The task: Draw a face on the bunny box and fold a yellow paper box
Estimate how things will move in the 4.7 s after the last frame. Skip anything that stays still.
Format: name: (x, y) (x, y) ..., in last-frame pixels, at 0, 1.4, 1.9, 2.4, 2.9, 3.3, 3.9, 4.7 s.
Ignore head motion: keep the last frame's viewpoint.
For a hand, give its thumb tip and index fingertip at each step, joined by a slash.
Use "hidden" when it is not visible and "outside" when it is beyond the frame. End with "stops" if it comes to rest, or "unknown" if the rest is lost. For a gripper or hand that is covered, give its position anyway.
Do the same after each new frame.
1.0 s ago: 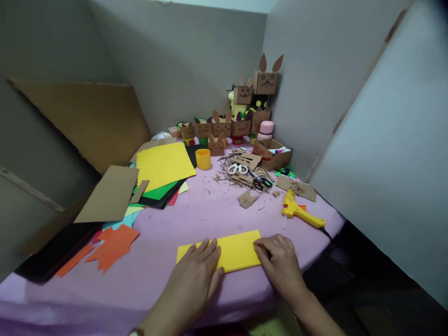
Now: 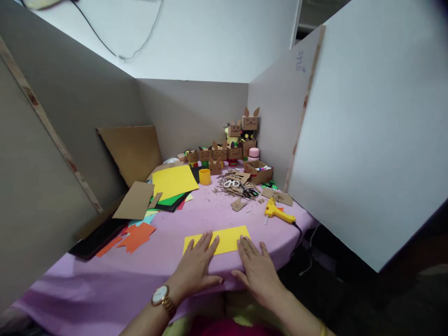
folded yellow paper strip: (221, 241) (210, 246) (206, 245) (212, 243) stops
left hand: (218, 281)/(218, 239) (188, 291)/(191, 257) (223, 244)/(223, 228) (200, 247)/(198, 233) (195, 248)/(193, 233) (198, 245)/(196, 227) (198, 273)/(190, 249) (198, 262)/(195, 239)
right hand: (232, 270)/(237, 242) (232, 244)/(231, 228) (231, 244)/(230, 228) (213, 248)/(214, 230) (233, 243)/(236, 226) (230, 244)/(230, 225) (245, 264)/(248, 238) (232, 254)/(238, 230)

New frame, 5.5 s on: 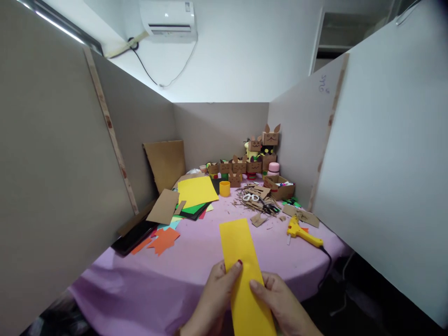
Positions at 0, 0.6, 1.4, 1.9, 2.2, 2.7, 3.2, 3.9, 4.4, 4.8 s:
folded yellow paper strip: (245, 275) (246, 288) (252, 291) (252, 294) (251, 300) (253, 301) (247, 311) (243, 316) (238, 314) (236, 291)
left hand: (245, 259)/(253, 267) (237, 253)/(244, 249) outside outside/(284, 328) outside (255, 305)/(268, 314) (248, 307)/(256, 322) (237, 296)/(246, 302) (228, 296)/(240, 294) (227, 282)/(235, 289)
right hand: (253, 281)/(237, 285) (254, 289)/(240, 289) (256, 252)/(251, 247) (253, 268)/(247, 257) (247, 277)/(240, 270) (254, 269)/(245, 274) (254, 285)/(239, 282) (254, 300)/(234, 288) (259, 301)/(236, 295) (265, 272)/(254, 265)

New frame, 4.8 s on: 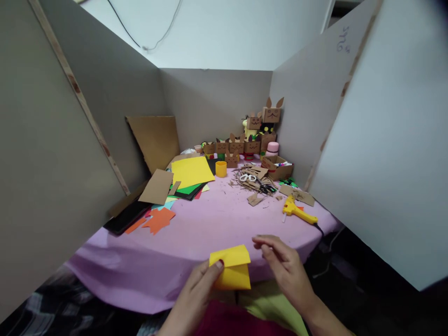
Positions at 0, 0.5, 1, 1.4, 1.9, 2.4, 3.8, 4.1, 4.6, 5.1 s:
folded yellow paper strip: (231, 268) (240, 266) (237, 264) (231, 278) (240, 258) stops
left hand: (222, 260)/(230, 265) (235, 267)/(246, 264) (236, 281)/(246, 270) (237, 303)/(245, 273) (230, 281)/(236, 267) (232, 280)/(238, 265) (225, 266)/(232, 270) (227, 267)/(234, 266) (226, 269)/(234, 263) (229, 271)/(236, 264)
right hand: (261, 249)/(249, 243) (256, 260)/(255, 275) (253, 269)/(247, 279) (252, 290)/(251, 316) (253, 260)/(250, 273) (253, 258)/(251, 272) (249, 265)/(245, 274) (252, 264)/(248, 273) (251, 266)/(247, 273) (254, 262)/(251, 273)

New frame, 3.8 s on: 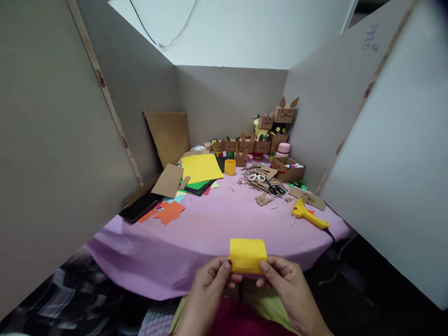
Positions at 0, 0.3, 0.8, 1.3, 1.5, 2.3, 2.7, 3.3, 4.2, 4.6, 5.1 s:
left hand: (234, 260)/(240, 265) (237, 262)/(243, 261) (236, 264)/(243, 259) (238, 265)/(245, 260) (238, 265)/(244, 259) (242, 264)/(243, 258) (241, 260)/(244, 258) (247, 269)/(249, 269) (249, 270)/(250, 273) (243, 267)/(239, 267) (247, 273)/(242, 271)
right hand: (259, 262)/(254, 270) (262, 261)/(256, 270) (261, 263)/(256, 269) (264, 259)/(260, 270) (262, 258)/(258, 268) (265, 256)/(254, 259) (266, 253)/(258, 264) (262, 260)/(251, 265) (257, 263)/(257, 276) (289, 240)/(280, 244) (281, 256)/(273, 248)

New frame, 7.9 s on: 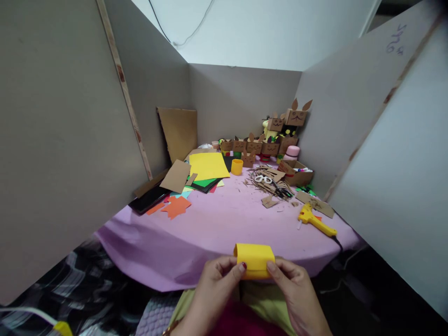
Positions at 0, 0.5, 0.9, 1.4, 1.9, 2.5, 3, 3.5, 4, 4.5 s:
left hand: (248, 266)/(254, 270) (247, 265)/(252, 275) (242, 262)/(250, 265) (247, 266)/(253, 268) (249, 267)/(254, 271) (242, 261)/(235, 258) (243, 261)/(235, 260) (243, 261)/(236, 259) (242, 259)/(235, 257) (244, 261)/(242, 260)

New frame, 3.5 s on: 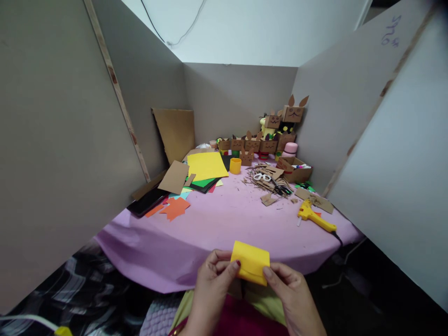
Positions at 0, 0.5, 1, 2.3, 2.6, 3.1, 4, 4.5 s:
folded yellow paper strip: (250, 263) (248, 260) (250, 259) (256, 271) (257, 270) (257, 260) stops
left hand: (242, 261)/(236, 259) (241, 259)/(235, 257) (243, 261)/(242, 260) (250, 281)/(252, 278) (250, 276)/(254, 273) (243, 266)/(245, 264) (245, 262)/(244, 264) (247, 264)/(245, 267)
right hand: (263, 268)/(255, 266) (261, 267)/(252, 262) (264, 265)/(256, 267) (273, 264)/(264, 270) (274, 265)/(265, 271) (271, 266)/(262, 265) (278, 259)/(263, 262) (270, 270)/(265, 267)

